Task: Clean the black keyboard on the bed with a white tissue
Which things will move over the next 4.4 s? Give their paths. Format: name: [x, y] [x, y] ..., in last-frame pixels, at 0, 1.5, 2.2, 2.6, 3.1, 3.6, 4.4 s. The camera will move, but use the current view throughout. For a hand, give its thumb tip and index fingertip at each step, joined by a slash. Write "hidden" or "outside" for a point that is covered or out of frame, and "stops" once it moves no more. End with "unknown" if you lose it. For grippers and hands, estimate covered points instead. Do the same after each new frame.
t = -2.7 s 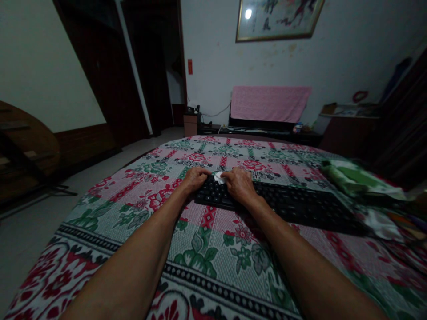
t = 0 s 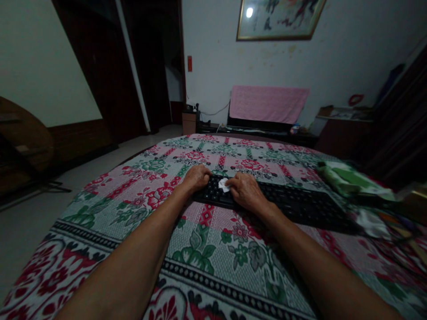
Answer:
white tissue: [223, 185] [228, 178] [234, 172] [229, 178] [226, 186] stops
left hand: [206, 176]/[212, 175] [227, 170]/[225, 170] [220, 174]/[227, 173] [211, 178]/[217, 176] stops
right hand: [232, 186]/[226, 185] [229, 176]/[227, 178] [237, 171]/[232, 167] [233, 180]/[226, 177] [231, 187]/[224, 186] stops

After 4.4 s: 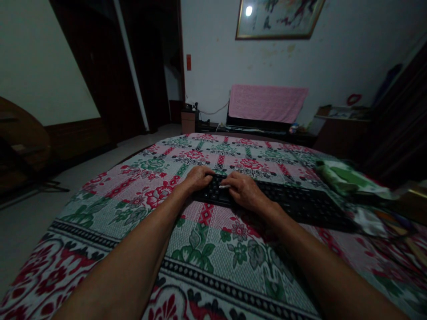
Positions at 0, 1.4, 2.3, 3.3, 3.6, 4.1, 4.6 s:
white tissue: [225, 187] [220, 186] [223, 194] [220, 200] [233, 199] [236, 193] [238, 189]
left hand: [210, 178]/[216, 175] [210, 177]/[216, 175] [210, 177]/[216, 174] [210, 177]/[216, 174] [210, 177]/[216, 174] [216, 179]/[222, 176] [220, 181]/[225, 179]
right hand: [231, 187]/[221, 186] [227, 188]/[218, 187] [232, 195]/[223, 193] [227, 201]/[219, 200] [238, 200]/[232, 200] [241, 195]/[233, 195] [242, 190]/[235, 188]

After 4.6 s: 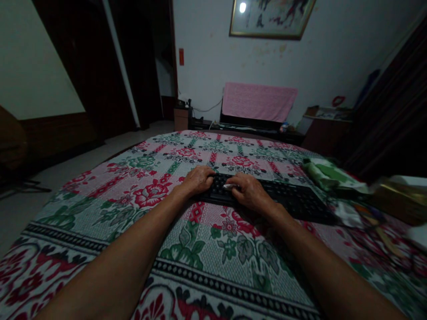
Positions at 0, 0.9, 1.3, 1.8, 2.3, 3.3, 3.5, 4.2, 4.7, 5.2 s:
white tissue: [229, 186] [226, 187] [224, 186] [236, 179] [226, 173] [233, 178] [233, 180] [229, 180] [224, 182] [230, 185]
left hand: [211, 178]/[216, 176] [222, 183]/[228, 183] [221, 184]/[225, 183] [230, 177]/[234, 177] [224, 173]/[229, 172] [225, 176]/[232, 175] [225, 178]/[232, 178] [223, 177]/[231, 179] [218, 177]/[225, 180] [223, 181]/[231, 184]
right hand: [233, 187]/[226, 186] [245, 187]/[243, 178] [244, 195]/[244, 187] [245, 196]/[245, 188] [245, 197]/[246, 188] [245, 196]/[245, 188] [245, 196]/[245, 188] [245, 196]/[245, 188] [245, 196]/[245, 188] [244, 204]/[244, 187]

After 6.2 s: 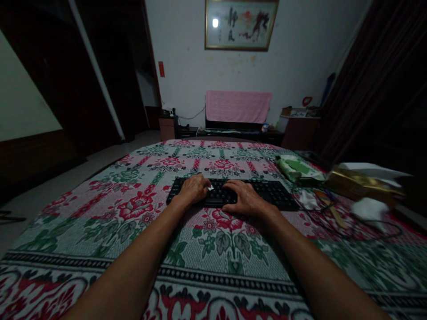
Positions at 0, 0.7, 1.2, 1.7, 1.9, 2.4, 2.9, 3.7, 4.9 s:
white tissue: [210, 188] [212, 189] [212, 189] [212, 188] [211, 188] [212, 191] [210, 194] [207, 194] [215, 201]
left hand: [205, 187]/[209, 186] [207, 189]/[211, 188] [208, 189]/[211, 188] [205, 187]/[211, 186] [205, 187]/[213, 186] [203, 189]/[211, 189] [204, 192]/[209, 193] [202, 194]/[206, 194] [207, 200]/[212, 200]

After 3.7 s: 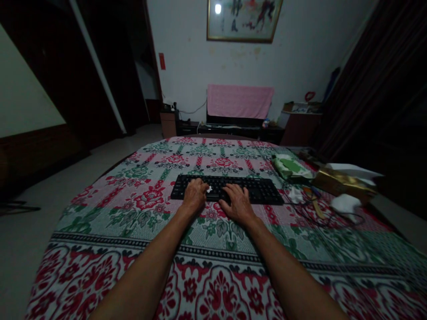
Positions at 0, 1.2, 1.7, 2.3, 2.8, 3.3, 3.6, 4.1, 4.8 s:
white tissue: [209, 189] [216, 195] [215, 195] [211, 189] [219, 190] [223, 191] [221, 189] stops
left hand: [205, 189]/[208, 189] [209, 194]/[213, 194] [209, 195]/[213, 195] [207, 190]/[212, 189] [215, 188]/[219, 187] [219, 189]/[223, 189] [215, 185]/[220, 183] [212, 180]/[215, 179] [211, 179]/[212, 177]
right hand: [222, 200]/[223, 189] [221, 200]/[222, 189] [221, 200]/[222, 189] [221, 198]/[221, 187] [220, 194]/[218, 190] [226, 192]/[223, 191] [225, 190]/[223, 190] stops

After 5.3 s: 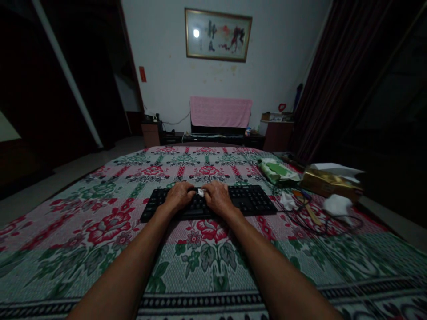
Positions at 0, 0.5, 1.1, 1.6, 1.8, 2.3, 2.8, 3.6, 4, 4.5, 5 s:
white tissue: [201, 192] [209, 188] [212, 187] [208, 188] [205, 187] [208, 187] [210, 186] [214, 188] [223, 187] [214, 187] [228, 186]
right hand: [206, 191]/[202, 190] [212, 189]/[209, 187] [215, 187]/[212, 185] [212, 187]/[208, 186] [209, 186]/[205, 184] [213, 186]/[209, 184] [215, 184]/[211, 182] [218, 186]/[213, 185] [228, 185]/[223, 183] [219, 186]/[213, 184] [233, 185]/[228, 183]

